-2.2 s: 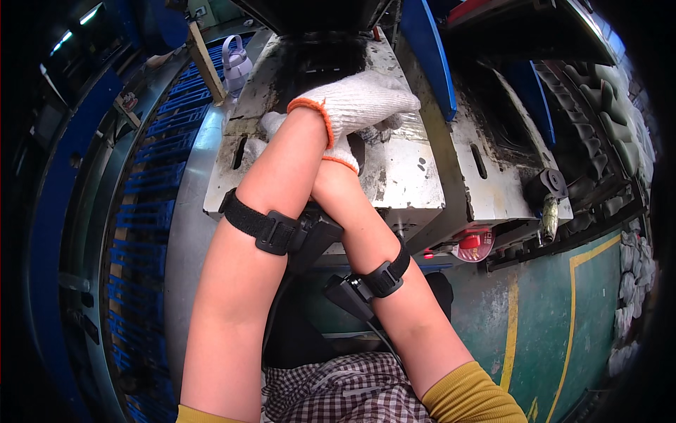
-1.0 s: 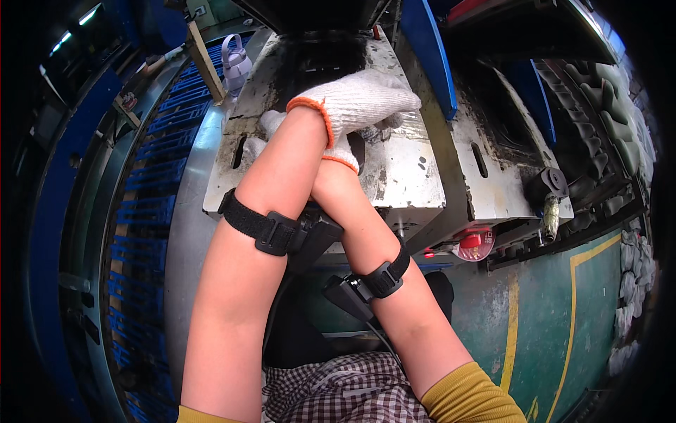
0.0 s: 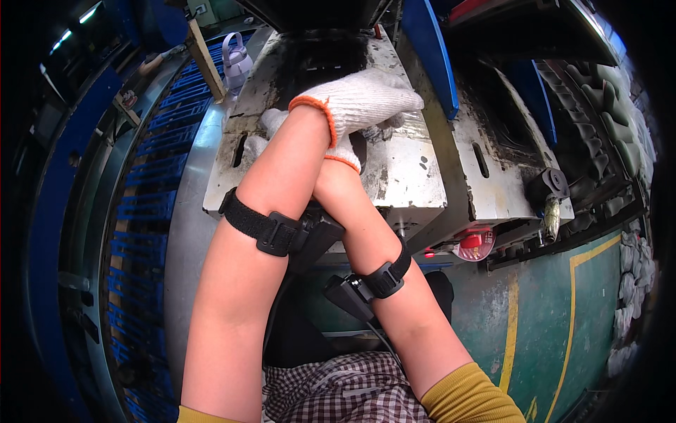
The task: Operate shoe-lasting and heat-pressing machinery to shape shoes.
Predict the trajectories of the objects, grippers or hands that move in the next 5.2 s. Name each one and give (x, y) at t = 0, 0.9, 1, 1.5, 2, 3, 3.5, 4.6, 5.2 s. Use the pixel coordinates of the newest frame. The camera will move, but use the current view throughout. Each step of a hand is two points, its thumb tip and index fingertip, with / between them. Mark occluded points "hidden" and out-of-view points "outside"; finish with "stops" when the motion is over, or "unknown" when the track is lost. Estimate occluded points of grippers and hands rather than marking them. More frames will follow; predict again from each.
left hand: (420, 105)/(409, 107) (419, 105)/(409, 107) (419, 106)/(408, 107) (419, 104)/(409, 107) (421, 102)/(412, 107) (411, 99)/(400, 109) (407, 99)/(404, 97) (368, 125)/(344, 121) (373, 119)/(350, 119)

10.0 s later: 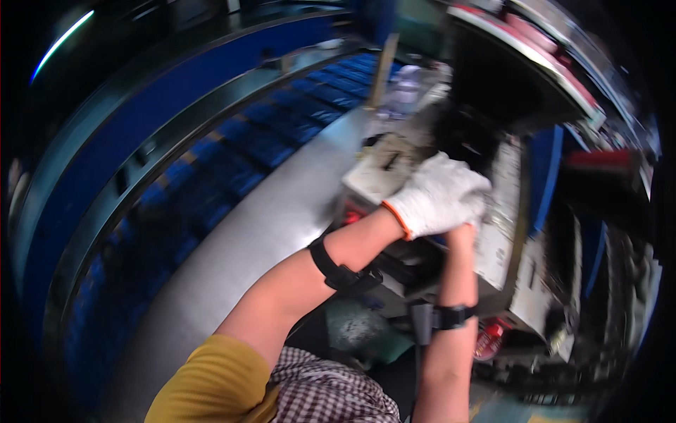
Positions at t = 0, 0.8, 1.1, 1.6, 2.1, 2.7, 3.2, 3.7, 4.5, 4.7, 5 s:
black shoe on a last: hidden (148, 227) (172, 208) (477, 128) (460, 134) (479, 143) hidden hidden hidden hidden hidden
red hinged press lid with black handle: (518, 72) (518, 72) (518, 72) (518, 72) (500, 69) (495, 85) (469, 143) (467, 141) (461, 138) stops
metal cam latch with taped handle: hidden (407, 211) (407, 211) (407, 211) (407, 211) (407, 211) (436, 205) (440, 203) (441, 203) stops
left hand: (471, 205)/(474, 185) (127, 212)/(121, 224) (152, 207)/(170, 193) (391, 104)/(387, 94) (485, 24)/outside (531, 59)/(512, 47) (470, 173)/(453, 164) (470, 172)/(454, 159) (476, 183)/(458, 169) (476, 192)/(462, 181) (476, 192)/(463, 180)
right hand: (417, 192)/(430, 184) (414, 165)/(420, 164) (401, 165)/(403, 158) (469, 130)/(448, 109) (430, 135)/(452, 130) (410, 254)/(412, 239) (387, 215)/(369, 196) (391, 210)/(381, 209) (446, 214)/(456, 206) (445, 214)/(456, 204) (446, 213)/(460, 203)

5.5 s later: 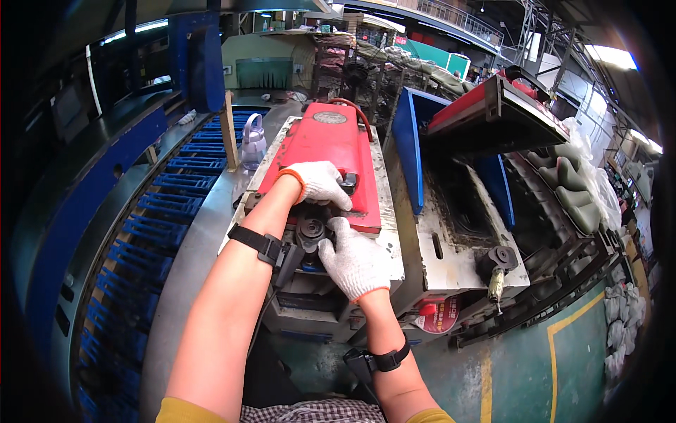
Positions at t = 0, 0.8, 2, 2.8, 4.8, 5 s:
red hinged press lid with black handle: (327, 162) (326, 162) (326, 162) (326, 161) (321, 164) (313, 168)
left hand: (346, 207)/(330, 203) (347, 207)/(330, 201) (348, 208)/(329, 200) (349, 208)/(330, 200) (336, 205)/(329, 184) (263, 255)/(260, 222)

